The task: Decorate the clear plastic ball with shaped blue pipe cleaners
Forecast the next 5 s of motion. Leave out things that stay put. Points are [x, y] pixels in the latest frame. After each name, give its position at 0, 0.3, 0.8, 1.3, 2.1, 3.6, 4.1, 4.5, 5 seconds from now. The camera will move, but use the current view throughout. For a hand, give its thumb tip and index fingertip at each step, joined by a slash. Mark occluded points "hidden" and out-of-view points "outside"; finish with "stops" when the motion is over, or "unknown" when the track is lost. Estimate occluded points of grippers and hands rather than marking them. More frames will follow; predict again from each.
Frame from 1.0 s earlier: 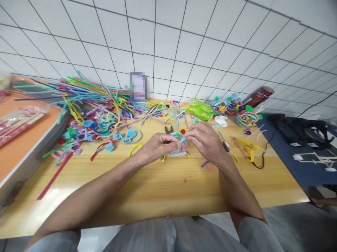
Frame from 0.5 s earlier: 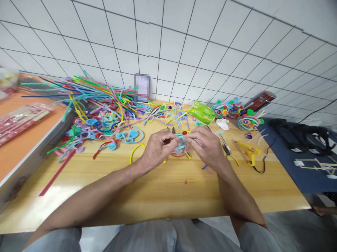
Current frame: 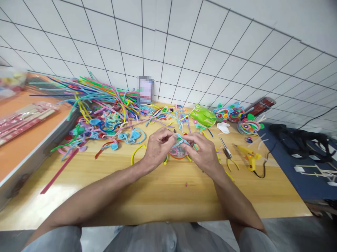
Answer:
light blue pipe cleaner: [181, 140] [182, 140] [184, 144] [182, 143] [185, 143] [189, 128] [189, 129] [185, 129] [181, 133]
left hand: [175, 136]/[176, 142] [178, 137]/[180, 141] [184, 139]/[180, 146] [180, 137]/[178, 143] [185, 141]/[184, 137] [189, 143]/[184, 141] [187, 144]/[185, 144] [187, 142]/[182, 142] [187, 140]/[180, 142]
right hand: [182, 144]/[179, 139] [185, 140]/[183, 140] [187, 139]/[182, 138] [186, 140]/[180, 140] [189, 140]/[184, 139] [188, 136]/[185, 133] [188, 137]/[185, 137] [186, 138]/[183, 140] [187, 140]/[182, 137]

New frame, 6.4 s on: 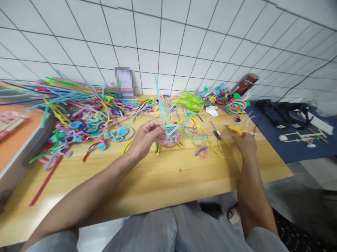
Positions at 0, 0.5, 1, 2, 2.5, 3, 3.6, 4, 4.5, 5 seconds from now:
light blue pipe cleaner: [164, 121] [167, 120] [169, 122] [169, 122] [169, 124] [169, 124] [170, 124] [170, 124] stops
yellow hot glue gun: [240, 132] [242, 133] [233, 132] [190, 129] [186, 129] [184, 127] [181, 126] [197, 122] [238, 126] [228, 128]
left hand: [169, 126]/[164, 129] [172, 129]/[166, 130] [175, 134]/[168, 130] [171, 131]/[166, 129] [171, 131]/[167, 130] [173, 131]/[168, 131] [173, 132]/[168, 131] [174, 132]/[168, 131] stops
right hand: [233, 136]/[240, 134] [242, 136]/[249, 137] unknown

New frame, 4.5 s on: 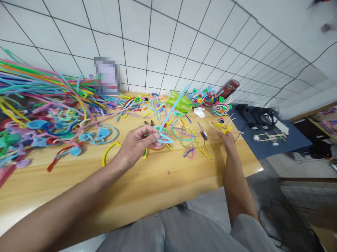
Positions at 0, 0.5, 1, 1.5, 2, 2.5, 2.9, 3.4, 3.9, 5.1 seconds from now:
right hand: [220, 131]/[219, 132] [217, 134]/[217, 133] [167, 131]/[167, 135] [165, 134]/[166, 137] [165, 137]/[166, 139] [166, 134]/[167, 137] [166, 134]/[166, 136] [166, 134]/[165, 135] [167, 134]/[164, 135] [166, 137]/[163, 138]

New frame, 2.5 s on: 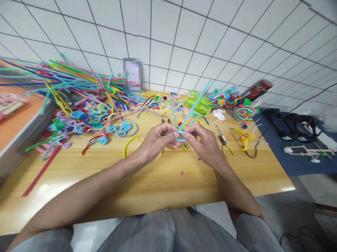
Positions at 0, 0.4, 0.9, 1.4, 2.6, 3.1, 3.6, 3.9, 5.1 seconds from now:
light blue pipe cleaner: [182, 126] [183, 127] [183, 128] [183, 128] [182, 128] [180, 131] [182, 145] [181, 147] [184, 136]
left hand: [184, 134]/[177, 134] [184, 135]/[178, 135] [186, 135]/[179, 135] [185, 136]/[180, 136] [180, 138]/[177, 140] [179, 138]/[176, 140] [181, 138]/[178, 140] [184, 135]/[179, 141] [182, 130]/[177, 132]
right hand: [184, 134]/[186, 137] [184, 134]/[184, 136] [184, 134]/[183, 135] [186, 134]/[183, 135] [185, 137]/[182, 137] [184, 137]/[179, 138] [186, 137]/[178, 139] [187, 137]/[178, 141] [179, 141]/[184, 143]

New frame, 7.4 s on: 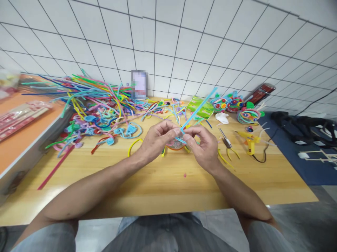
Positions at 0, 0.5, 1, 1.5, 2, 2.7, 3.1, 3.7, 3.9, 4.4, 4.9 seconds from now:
left hand: [185, 132]/[178, 134] [184, 130]/[181, 134] [185, 132]/[181, 136] [184, 131]/[180, 132] [184, 134]/[180, 131] [182, 135]/[179, 136] [182, 137]/[178, 137] [182, 131]/[176, 135] [180, 126]/[175, 131] [180, 126]/[174, 131] [178, 123]/[174, 128]
right hand: [184, 134]/[183, 134] [186, 133]/[183, 132] [186, 135]/[182, 136] [185, 135]/[184, 133] [184, 134]/[185, 131] [183, 137]/[183, 132] [183, 137]/[181, 135] [181, 135]/[180, 134] [180, 138]/[176, 137] [180, 140]/[175, 137] [187, 128]/[186, 131]

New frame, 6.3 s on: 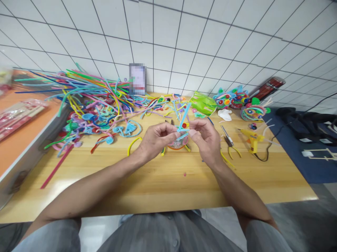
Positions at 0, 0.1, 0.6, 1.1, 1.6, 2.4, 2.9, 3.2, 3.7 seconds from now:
left hand: [184, 135]/[178, 135] [186, 139]/[179, 136] [188, 138]/[180, 138] [185, 136]/[178, 137] [181, 130]/[177, 131] [180, 129]/[176, 131] [175, 128]/[177, 127] [176, 137]/[182, 136] [188, 140]/[180, 138]
right hand: [189, 130]/[189, 126] [185, 133]/[185, 126] [184, 135]/[181, 131] [181, 138]/[181, 137] [181, 141]/[177, 137] [180, 135]/[183, 141] [182, 134]/[187, 140] [181, 135]/[184, 141] [183, 135]/[183, 132]

